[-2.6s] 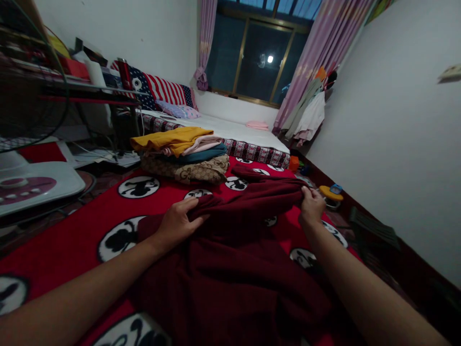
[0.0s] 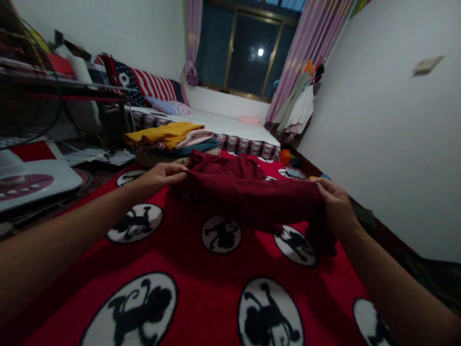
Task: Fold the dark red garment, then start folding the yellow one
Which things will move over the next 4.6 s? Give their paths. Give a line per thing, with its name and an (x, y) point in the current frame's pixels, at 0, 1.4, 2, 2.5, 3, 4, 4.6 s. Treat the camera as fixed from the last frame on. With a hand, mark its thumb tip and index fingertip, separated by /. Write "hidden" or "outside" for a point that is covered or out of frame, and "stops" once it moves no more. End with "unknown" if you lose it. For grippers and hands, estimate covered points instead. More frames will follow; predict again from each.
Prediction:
dark red garment: (245, 192) (243, 225) (244, 226) (251, 228) (246, 219) (244, 213) (246, 229)
left hand: (192, 177)/(192, 180) (170, 190)/(176, 187) (188, 199)/(185, 185) (233, 198)/(233, 189) (236, 202)/(236, 192) (236, 197)/(237, 186) (220, 187)/(223, 182)
right hand: (311, 183)/(307, 185) (318, 222)/(318, 221) (283, 212)/(285, 200) (301, 219)/(291, 214) (268, 174)/(270, 172) (230, 173)/(230, 170) (226, 184)/(224, 175)

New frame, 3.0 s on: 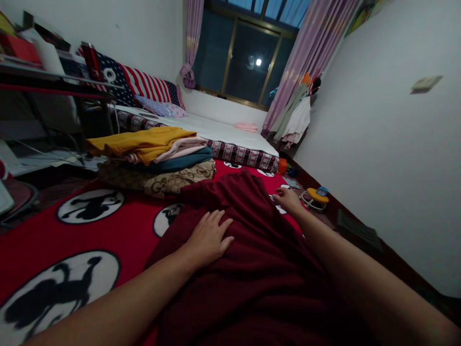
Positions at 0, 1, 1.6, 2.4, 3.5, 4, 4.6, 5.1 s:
dark red garment: (245, 259) (243, 253) (245, 276) (263, 279) (236, 269) (234, 263) (243, 260) (242, 248)
left hand: (233, 238)/(233, 221) (233, 232)/(235, 215) (212, 215)/(217, 205) (196, 215)/(192, 202) (229, 197)/(230, 199) (232, 186)/(229, 183) (250, 201)/(251, 196) (238, 194)/(244, 191)
right hand: (272, 195)/(274, 192) (226, 193)/(226, 189) (220, 208)/(218, 194) (195, 292)/(192, 286) (270, 229)/(266, 223) (264, 227)/(266, 215) (259, 231)/(260, 217) (260, 193)/(260, 187)

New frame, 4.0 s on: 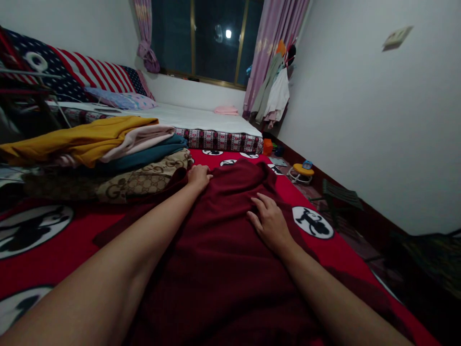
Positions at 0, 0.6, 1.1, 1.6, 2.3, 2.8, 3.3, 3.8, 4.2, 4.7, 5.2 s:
dark red garment: (223, 255) (232, 249) (232, 237) (232, 240) (226, 256) (230, 276) (241, 273) (237, 292) (250, 273) (232, 224) (236, 215)
left hand: (211, 175)/(208, 172) (233, 187)/(233, 182) (218, 182)/(225, 177) (213, 178)/(205, 170) (222, 188)/(215, 177) (204, 236)/(208, 213) (212, 276)/(220, 229) outside (156, 344)/(175, 321) (175, 243)/(172, 215) (179, 215)/(178, 205)
right hand: (249, 212)/(250, 199) (244, 217)/(245, 202) (243, 176)/(243, 170) (251, 175)/(257, 170) (225, 198)/(230, 185) (230, 204)/(232, 191) (280, 259)/(270, 230) outside/(353, 300) unknown

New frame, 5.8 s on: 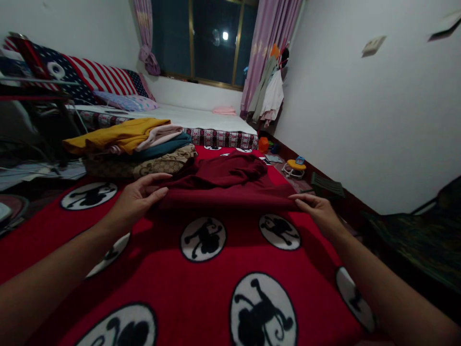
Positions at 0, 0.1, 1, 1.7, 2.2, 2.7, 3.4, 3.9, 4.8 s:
dark red garment: (227, 185) (228, 192) (229, 202) (227, 198) (226, 199) (225, 203) (229, 203) (229, 203) (224, 205)
left hand: (173, 191)/(172, 178) (172, 202)/(172, 188) (193, 189)/(197, 183) (232, 226)/(239, 213) (232, 226)/(239, 213) (227, 212)/(221, 194) (204, 195)/(208, 192) (188, 200)/(185, 197) (214, 186)/(214, 177)
right hand: (293, 201)/(289, 199) (301, 207)/(295, 206) (272, 196)/(272, 192) (261, 191)/(258, 190) (260, 172)/(259, 171) (249, 166)/(249, 154) (261, 195)/(265, 194) (275, 197)/(278, 198) (247, 180)/(250, 181)

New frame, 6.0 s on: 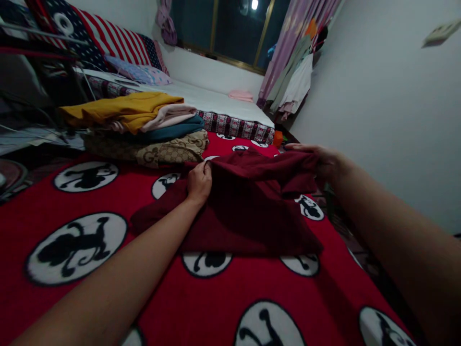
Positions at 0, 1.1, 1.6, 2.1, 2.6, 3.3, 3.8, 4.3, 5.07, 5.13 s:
dark red garment: (238, 202) (246, 208) (236, 202) (236, 205) (236, 203) (241, 203) (238, 201) (235, 204) (240, 205) (239, 206)
left hand: (207, 163)/(213, 166) (225, 209)/(231, 213) (223, 212)/(214, 207) (224, 217)/(211, 219) (215, 198)/(212, 197) (238, 194)/(241, 186) (238, 200)/(238, 185) stops
right hand: (293, 146)/(288, 146) (283, 231)/(275, 232) (253, 204)/(253, 199) (264, 183)/(262, 188) (264, 188)/(264, 188) (253, 183)/(250, 173) (245, 194)/(245, 181) (247, 196)/(245, 183) (247, 197)/(250, 185) (247, 196)/(250, 185)

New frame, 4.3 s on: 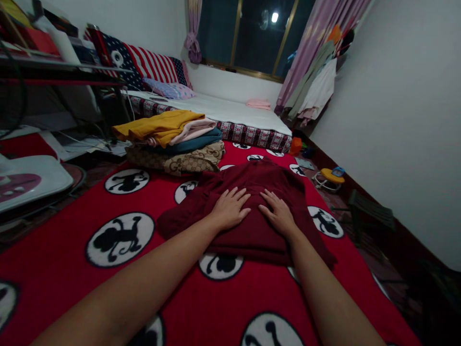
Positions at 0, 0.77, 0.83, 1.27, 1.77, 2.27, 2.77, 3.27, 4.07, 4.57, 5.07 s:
dark red garment: (249, 213) (253, 214) (252, 216) (251, 218) (247, 219) (256, 210) (251, 218) (249, 217) (246, 218) (243, 220) (239, 220)
right hand: (261, 206)/(259, 193) (261, 207)/(264, 195) (260, 207)/(264, 195) (276, 164)/(274, 165) (266, 164)/(271, 165) (291, 160)/(284, 157) (277, 182)/(281, 170) (301, 177)/(298, 171) (259, 194)/(259, 184) (270, 190)/(265, 189) (253, 200)/(250, 201)

